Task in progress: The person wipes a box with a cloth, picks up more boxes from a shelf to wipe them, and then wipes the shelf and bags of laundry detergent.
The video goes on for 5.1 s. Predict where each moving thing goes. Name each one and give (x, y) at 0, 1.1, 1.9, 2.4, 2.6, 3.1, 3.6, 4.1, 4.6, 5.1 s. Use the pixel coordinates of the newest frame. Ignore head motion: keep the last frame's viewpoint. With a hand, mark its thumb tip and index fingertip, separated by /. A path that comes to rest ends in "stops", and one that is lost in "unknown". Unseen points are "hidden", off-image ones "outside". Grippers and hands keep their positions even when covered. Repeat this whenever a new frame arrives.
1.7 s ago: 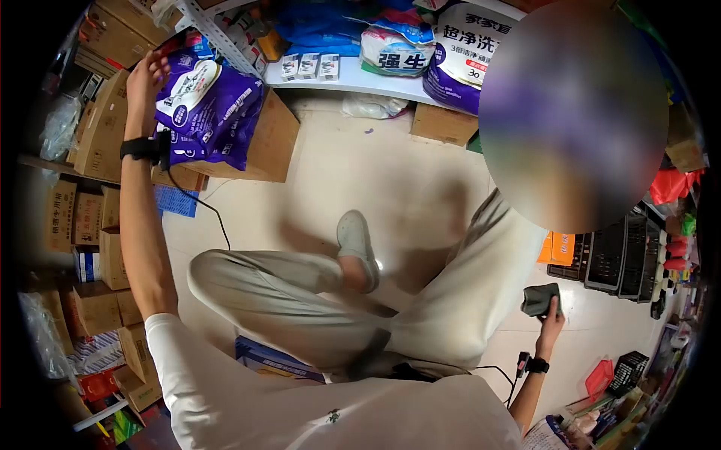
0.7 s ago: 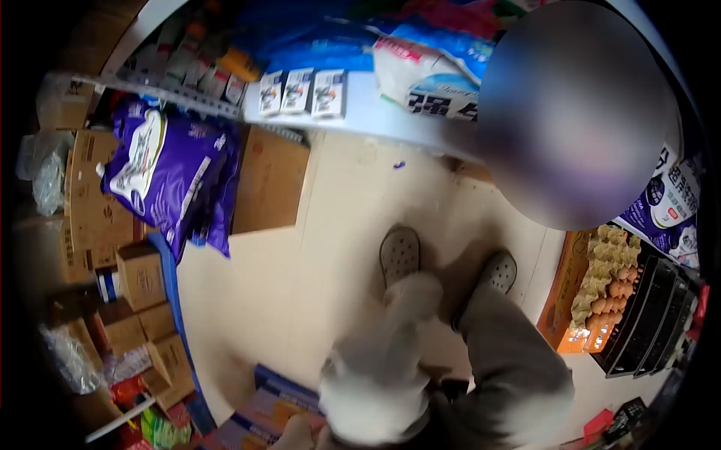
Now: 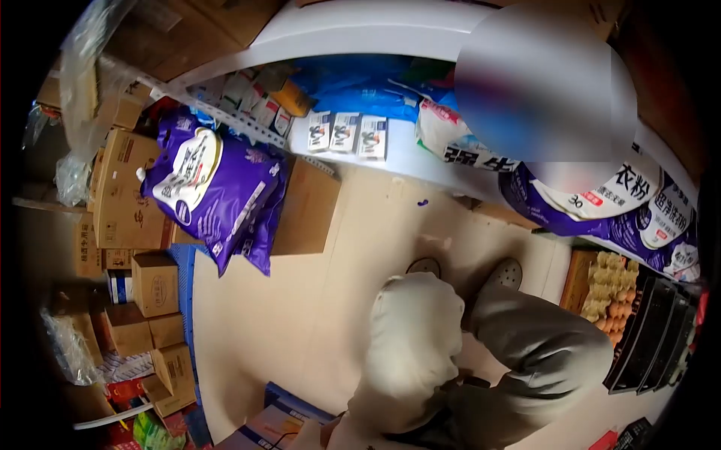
dark green cloth: hidden (592, 372) (488, 389) (500, 393) (541, 367) (529, 396) (542, 392) (521, 400) (514, 410) (511, 415)
small blue and white box: (373, 137) (385, 144) (492, 354) (503, 356) (505, 397) (460, 377) (493, 396) (504, 392) (501, 395) (479, 427)
left hand: (423, 348)/(419, 342) (390, 146)/(372, 136) (480, 363)/(493, 320) (496, 367)/(504, 322) (502, 403)/(513, 356) (431, 364)/(475, 339) (477, 400)/(489, 351) (494, 408)/(499, 363) (488, 412)/(493, 383) (481, 426)/(486, 416)
right hand: (463, 360)/(464, 359) (607, 391)/(607, 369) (482, 411)/(483, 393) (498, 401)/(511, 382) (544, 369)/(558, 351) (559, 391)/(545, 384) (558, 428)/(564, 389) (525, 406)/(539, 385) (509, 413)/(532, 387) (493, 436)/(523, 399)

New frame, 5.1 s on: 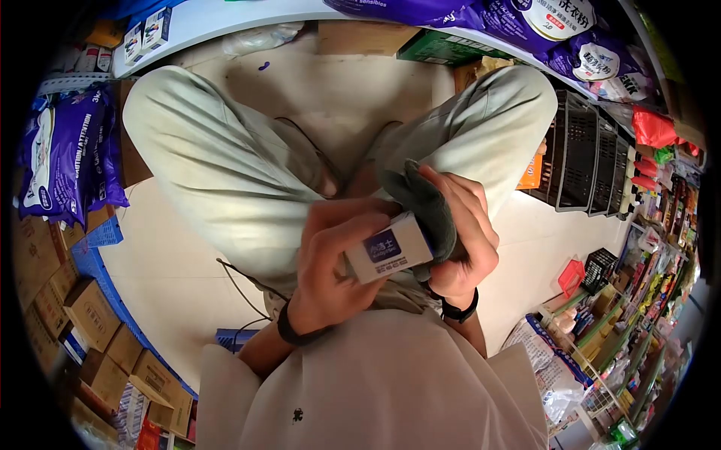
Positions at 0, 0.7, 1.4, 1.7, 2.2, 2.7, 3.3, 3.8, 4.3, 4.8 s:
dark green cloth: (426, 208) (410, 217) (439, 175) (391, 210) (434, 170) (396, 219) (341, 197) (457, 168) (374, 217) (464, 171)
small blue and white box: (389, 247) (293, 206) (372, 203) (356, 189) (361, 202) (322, 180) (330, 145) (352, 195) (340, 160) (349, 184)
left hand: (396, 249)/(380, 217) (255, 211)/(273, 142) (364, 198)/(353, 151) (349, 186)/(336, 144) (350, 167)/(359, 160) (296, 139)/(318, 129) (295, 162)/(334, 122) (338, 156)/(353, 135) (334, 162)/(321, 133) (336, 165)/(360, 146)
right hand: (416, 252)/(432, 178) (465, 193)/(413, 172) (432, 212)/(461, 162) (387, 246)/(388, 189) (443, 214)/(449, 155) (401, 242)/(400, 199) (358, 247)/(335, 206) (491, 202)/(484, 163) (389, 258)/(374, 229) (513, 198)/(495, 165)

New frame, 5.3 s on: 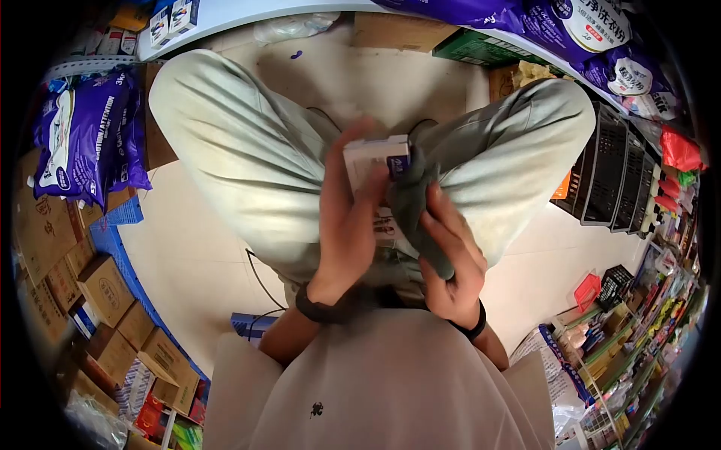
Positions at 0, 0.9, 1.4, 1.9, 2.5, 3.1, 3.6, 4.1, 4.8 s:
dark green cloth: (417, 208) (387, 207) (506, 168) (457, 196) (427, 199) (440, 184) (499, 206) (584, 220) (582, 229)
small blue and white box: (379, 174) (386, 145) (398, 173) (361, 148) (242, 61) (144, 34) (139, 43) (140, 42) (163, 15)
small blue and white box: (160, 27) (160, 27) (160, 27) (160, 27) (160, 27) (160, 27) (160, 27) (160, 27) outside
small blue and white box: (184, 15) (184, 15) (184, 15) (184, 15) (184, 15) (184, 15) (184, 15) (184, 15) (198, 2)
left hand: (374, 167)/(362, 123) (337, 144)/(375, 113) (368, 135)/(387, 116) (335, 120)/(363, 109) (209, 62)/(240, 32) (155, 23)/(147, 23) (173, 28)/(148, 31) (175, 24)/(147, 32) (208, 8)/(161, 14)
right hand: (422, 254)/(419, 214) (411, 264)/(384, 221) (498, 207)/(516, 149) (473, 225)/(483, 180) (462, 205)/(454, 162) (476, 210)/(479, 171) (530, 238)/(542, 198) (616, 260)/(626, 228) (609, 263)/(617, 235)

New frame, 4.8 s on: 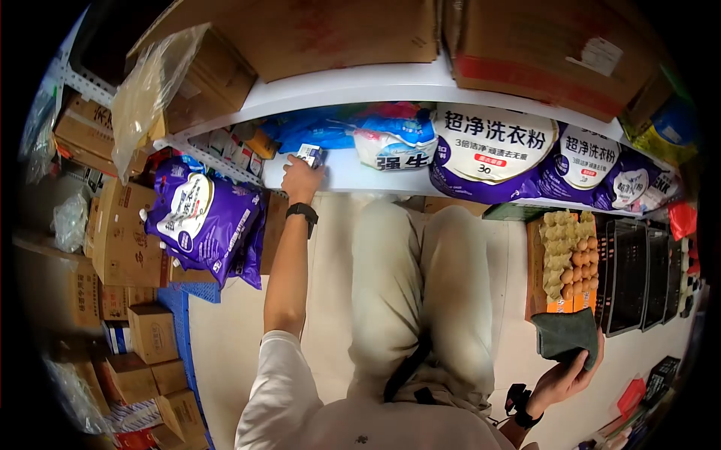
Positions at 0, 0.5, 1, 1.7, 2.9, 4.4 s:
dark green cloth: (566, 336) (561, 318) (559, 312) (566, 320) (563, 321) (557, 319)
small blue and white box: (292, 162) (307, 149) (298, 163) (297, 164) (298, 160) (308, 157)
left hand: (326, 170)/(289, 159) (323, 174)/(298, 155) (317, 171)/(314, 167) (314, 190)/(296, 160) (331, 170)/(291, 158) (333, 172)/(319, 148)
right hand: (588, 353)/(597, 332) (587, 330)/(589, 310) (586, 319)/(587, 300) (592, 330)/(592, 313) (590, 333)/(590, 316) (584, 328)/(585, 311)

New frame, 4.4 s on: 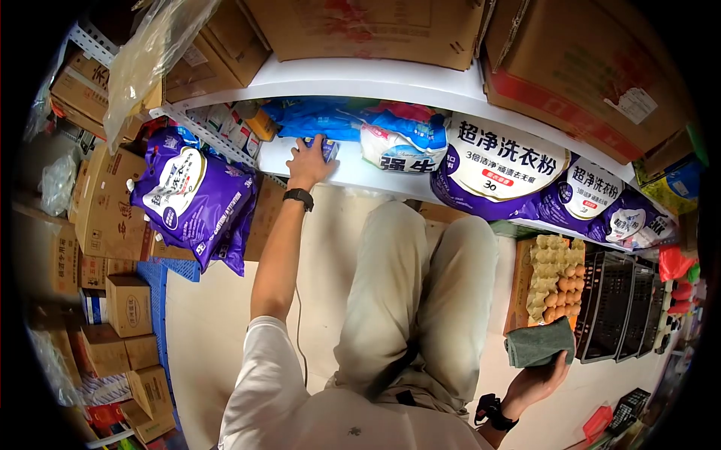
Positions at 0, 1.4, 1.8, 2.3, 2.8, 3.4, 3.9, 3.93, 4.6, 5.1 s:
dark green cloth: (540, 343) (512, 345) (430, 329) (475, 355) (504, 398) (509, 388) (514, 390) (514, 390) (509, 405) (517, 395)
small blue and white box: (309, 145) (382, 331) (394, 319) (387, 311) (452, 351) (477, 359) (487, 365) (488, 365) (485, 370) (473, 369)
small blue and white box: (320, 147) (409, 335) (415, 310) (409, 317) (475, 362) (495, 370) (501, 374) (501, 374) (502, 378) (490, 376)
small blue and white box: (331, 150) (426, 341) (428, 333) (430, 325) (493, 370) (503, 379) (510, 382) (510, 382) (513, 384) (507, 383)
left hand: (332, 164)/(322, 137) (376, 340)/(388, 323) (390, 320)/(407, 306) (369, 301)/(402, 295) (456, 361)/(452, 335) (478, 348)/(503, 322) (487, 351)/(495, 319) (489, 353)/(496, 321) (494, 396)/(505, 341) (485, 398)/(492, 339)
right hand: (565, 356)/(568, 340) (538, 361)/(547, 330) (424, 362)/(427, 330) (493, 367)/(507, 343) (467, 419)/(539, 347) (459, 398)/(523, 341) (483, 389)/(521, 352) (483, 389)/(521, 353) (480, 398)/(513, 367) (481, 410)/(530, 357)

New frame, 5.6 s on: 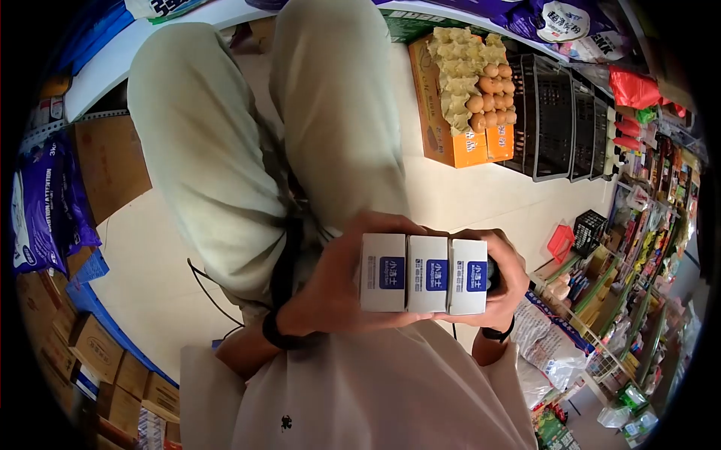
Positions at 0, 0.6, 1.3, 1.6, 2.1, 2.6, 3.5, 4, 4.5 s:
dark green cloth: (493, 276) (464, 260) (448, 265) (426, 278) (487, 248) (485, 239) (476, 226) (471, 223) (472, 220)
small blue and white box: (384, 272) (360, 232) (399, 240) (330, 265) (69, 76) (105, 45) (117, 38) (107, 38) (112, 50)
small blue and white box: (428, 273) (399, 225) (407, 188) (348, 200) (78, 71) (116, 42) (127, 37) (117, 38) (124, 47)
small blue and white box: (467, 277) (435, 214) (417, 145) (368, 152) (89, 65) (126, 41) (136, 37) (127, 39) (137, 45)
left hand: (418, 317)/(415, 228) (334, 209)/(370, 165) (391, 276)/(360, 141) (359, 354)/(330, 131) unknown
right hand: (423, 305)/(457, 235) (426, 260)/(462, 207) (383, 287)/(452, 184) (373, 303)/(429, 195) (533, 215)/(548, 177) (530, 204)/(543, 175) (514, 189)/(533, 159) (510, 189)/(526, 158) (515, 186)/(532, 153)

